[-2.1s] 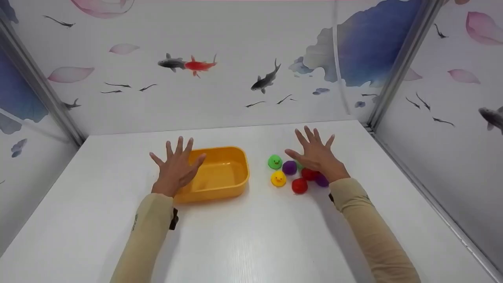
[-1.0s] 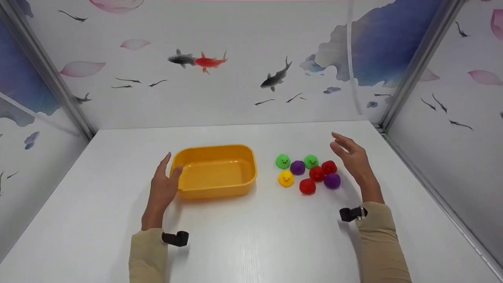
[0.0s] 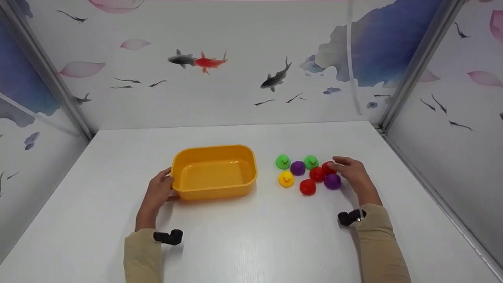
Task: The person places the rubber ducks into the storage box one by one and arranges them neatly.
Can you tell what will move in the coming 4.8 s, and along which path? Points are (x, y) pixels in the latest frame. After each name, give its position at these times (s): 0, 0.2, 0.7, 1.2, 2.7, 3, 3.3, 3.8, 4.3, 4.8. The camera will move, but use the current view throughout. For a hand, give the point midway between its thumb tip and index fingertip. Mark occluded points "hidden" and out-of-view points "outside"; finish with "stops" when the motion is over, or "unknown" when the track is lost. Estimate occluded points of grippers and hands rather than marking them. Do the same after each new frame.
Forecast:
red rubber duck: (328, 168) (328, 168) (328, 167) (322, 156) (266, 144) (250, 145) (237, 147) (215, 155) (202, 166) (196, 171)
right hand: (334, 161) (333, 162) (331, 162) (327, 152) (269, 142) (253, 142) (239, 145) (217, 154) (206, 163) (201, 167)

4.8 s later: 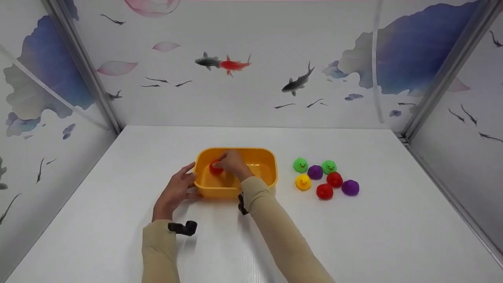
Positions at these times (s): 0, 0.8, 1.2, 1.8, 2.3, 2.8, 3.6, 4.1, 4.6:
green rubber duck: (301, 165) (301, 165) (301, 165) (301, 165) (301, 165) (301, 165) (301, 165) (300, 165) (293, 158)
right hand: (220, 165) (233, 152) (249, 150) (286, 146) (304, 150) (306, 159) (305, 163) (304, 161) (297, 156)

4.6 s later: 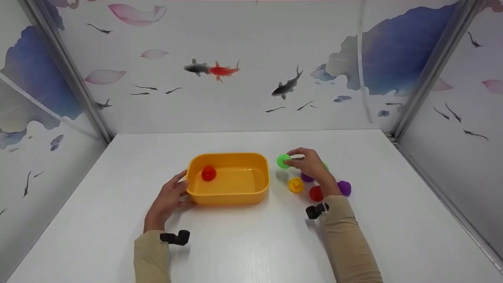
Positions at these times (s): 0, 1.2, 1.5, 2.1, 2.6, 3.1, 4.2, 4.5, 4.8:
green rubber duck: (284, 161) (243, 159) (235, 161) (225, 172) stops
right hand: (289, 159) (247, 157) (238, 159) (229, 169) (227, 169) (235, 162) (301, 153) (311, 157) (314, 162)

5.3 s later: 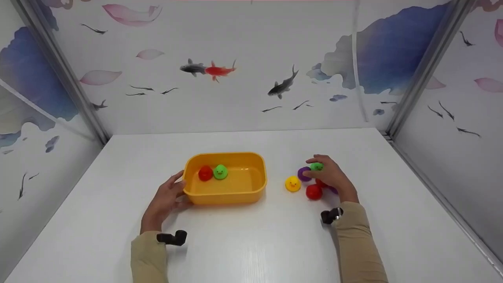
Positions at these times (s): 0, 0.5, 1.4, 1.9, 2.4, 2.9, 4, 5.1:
purple rubber duck: (304, 174) (304, 174) (291, 164) (280, 163) (267, 156) (250, 155) (235, 170) (234, 172)
right hand: (308, 168) (307, 171) (295, 163) (284, 160) (271, 155) (254, 153) (238, 170) (275, 155)

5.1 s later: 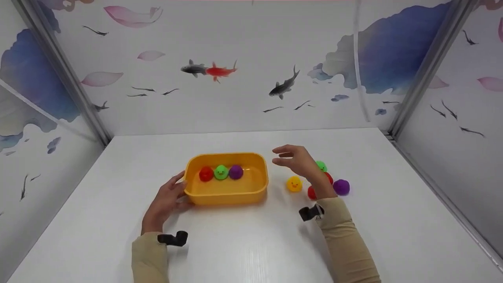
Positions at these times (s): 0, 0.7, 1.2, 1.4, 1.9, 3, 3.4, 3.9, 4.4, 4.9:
green rubber duck: (321, 167) (321, 167) (321, 167) (319, 168) (319, 168) (300, 160) (289, 158) (272, 160) (257, 163) (251, 168)
right hand: (276, 156) (319, 154) (326, 163) (324, 165) (323, 165) (304, 158) (293, 156) (276, 158) (260, 162) (254, 165)

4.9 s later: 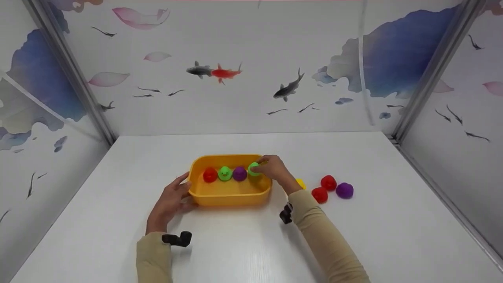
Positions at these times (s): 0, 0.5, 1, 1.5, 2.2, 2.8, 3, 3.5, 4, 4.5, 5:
yellow rubber duck: (301, 184) (301, 184) (301, 184) (301, 184) (301, 184) (301, 184) (298, 187) (296, 186) (292, 175) (278, 171) (260, 172)
right hand: (258, 167) (257, 170) (259, 167) (282, 165) (307, 166) (299, 180) (299, 182) (298, 184) (295, 173) (281, 169) (265, 170)

